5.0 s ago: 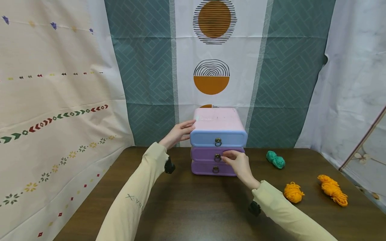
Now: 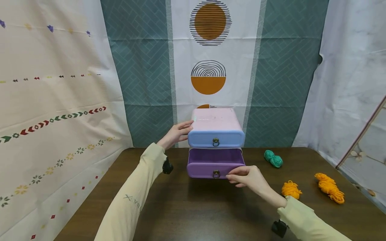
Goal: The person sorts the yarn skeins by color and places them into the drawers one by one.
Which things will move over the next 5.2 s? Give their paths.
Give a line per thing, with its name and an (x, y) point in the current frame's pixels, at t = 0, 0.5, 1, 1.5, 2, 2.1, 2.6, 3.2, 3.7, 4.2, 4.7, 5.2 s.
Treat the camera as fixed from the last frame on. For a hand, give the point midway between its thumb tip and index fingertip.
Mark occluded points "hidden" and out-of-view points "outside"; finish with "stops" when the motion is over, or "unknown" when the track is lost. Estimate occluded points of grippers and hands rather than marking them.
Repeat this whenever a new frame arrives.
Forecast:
green yarn skein: (273, 159) (273, 159) (273, 159) (273, 159) (273, 159) (273, 159) (273, 159) (275, 157) (276, 157) (274, 154) (273, 148) (270, 146)
right hand: (227, 176) (244, 172) (258, 158) (268, 149) (274, 151) (274, 151) (274, 153) (273, 158) (274, 160) (273, 155) (274, 150) (272, 147)

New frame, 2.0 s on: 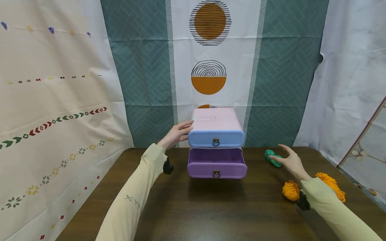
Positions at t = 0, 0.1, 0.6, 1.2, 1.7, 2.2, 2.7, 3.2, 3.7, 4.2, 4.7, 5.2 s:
green yarn skein: (273, 158) (273, 158) (273, 158) (275, 157) (276, 158) (274, 154) (274, 149) (270, 146) (265, 146) (262, 150) (253, 153) (238, 154)
right hand: (274, 150) (274, 151) (275, 153) (274, 158) (275, 160) (273, 155) (275, 150) (272, 146) (269, 146) (267, 149) (260, 150) (245, 150)

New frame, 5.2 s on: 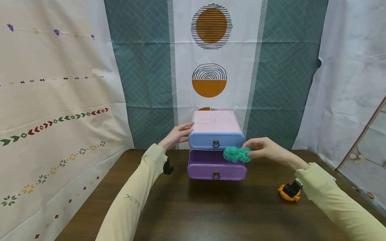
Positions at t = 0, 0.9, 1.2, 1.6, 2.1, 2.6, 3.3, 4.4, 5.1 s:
green yarn skein: (237, 155) (219, 155) (215, 163) (215, 163) (215, 163) (215, 163) (215, 163) (215, 163) hidden
right hand: (244, 152) (223, 155) (223, 153) (222, 154) (221, 161) (221, 172) (219, 181) (216, 178) (216, 169)

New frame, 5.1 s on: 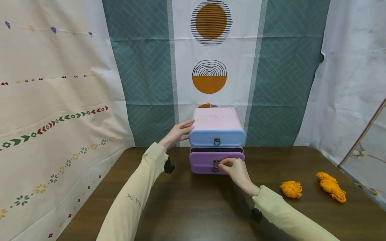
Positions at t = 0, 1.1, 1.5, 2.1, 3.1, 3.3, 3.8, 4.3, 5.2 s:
right hand: (218, 166) (217, 158) (218, 160) (218, 167) (217, 170) (216, 170) (216, 170) (216, 171) (217, 176)

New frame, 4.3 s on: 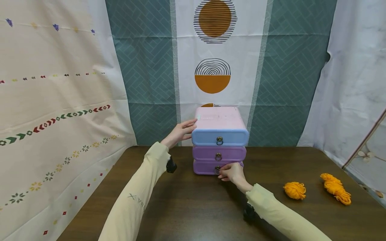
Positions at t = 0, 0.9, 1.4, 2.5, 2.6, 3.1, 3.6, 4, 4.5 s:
bottom purple drawer: (218, 169) (218, 172) (218, 175) (219, 177) stops
right hand: (218, 172) (219, 177) (219, 181) (219, 185) (219, 185) (220, 186) (225, 185) (231, 179) (246, 172)

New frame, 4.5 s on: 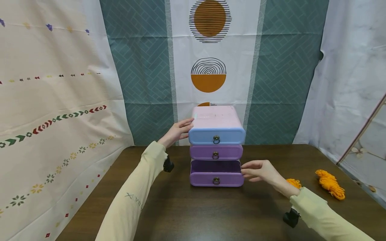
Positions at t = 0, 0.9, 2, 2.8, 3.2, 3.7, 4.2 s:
round orange yarn skein: (293, 184) (293, 184) (289, 186) (283, 181) (270, 173) (253, 167) (239, 164)
right hand: (242, 170) (275, 170) (289, 184) (282, 178) (269, 170) (253, 164) (239, 161)

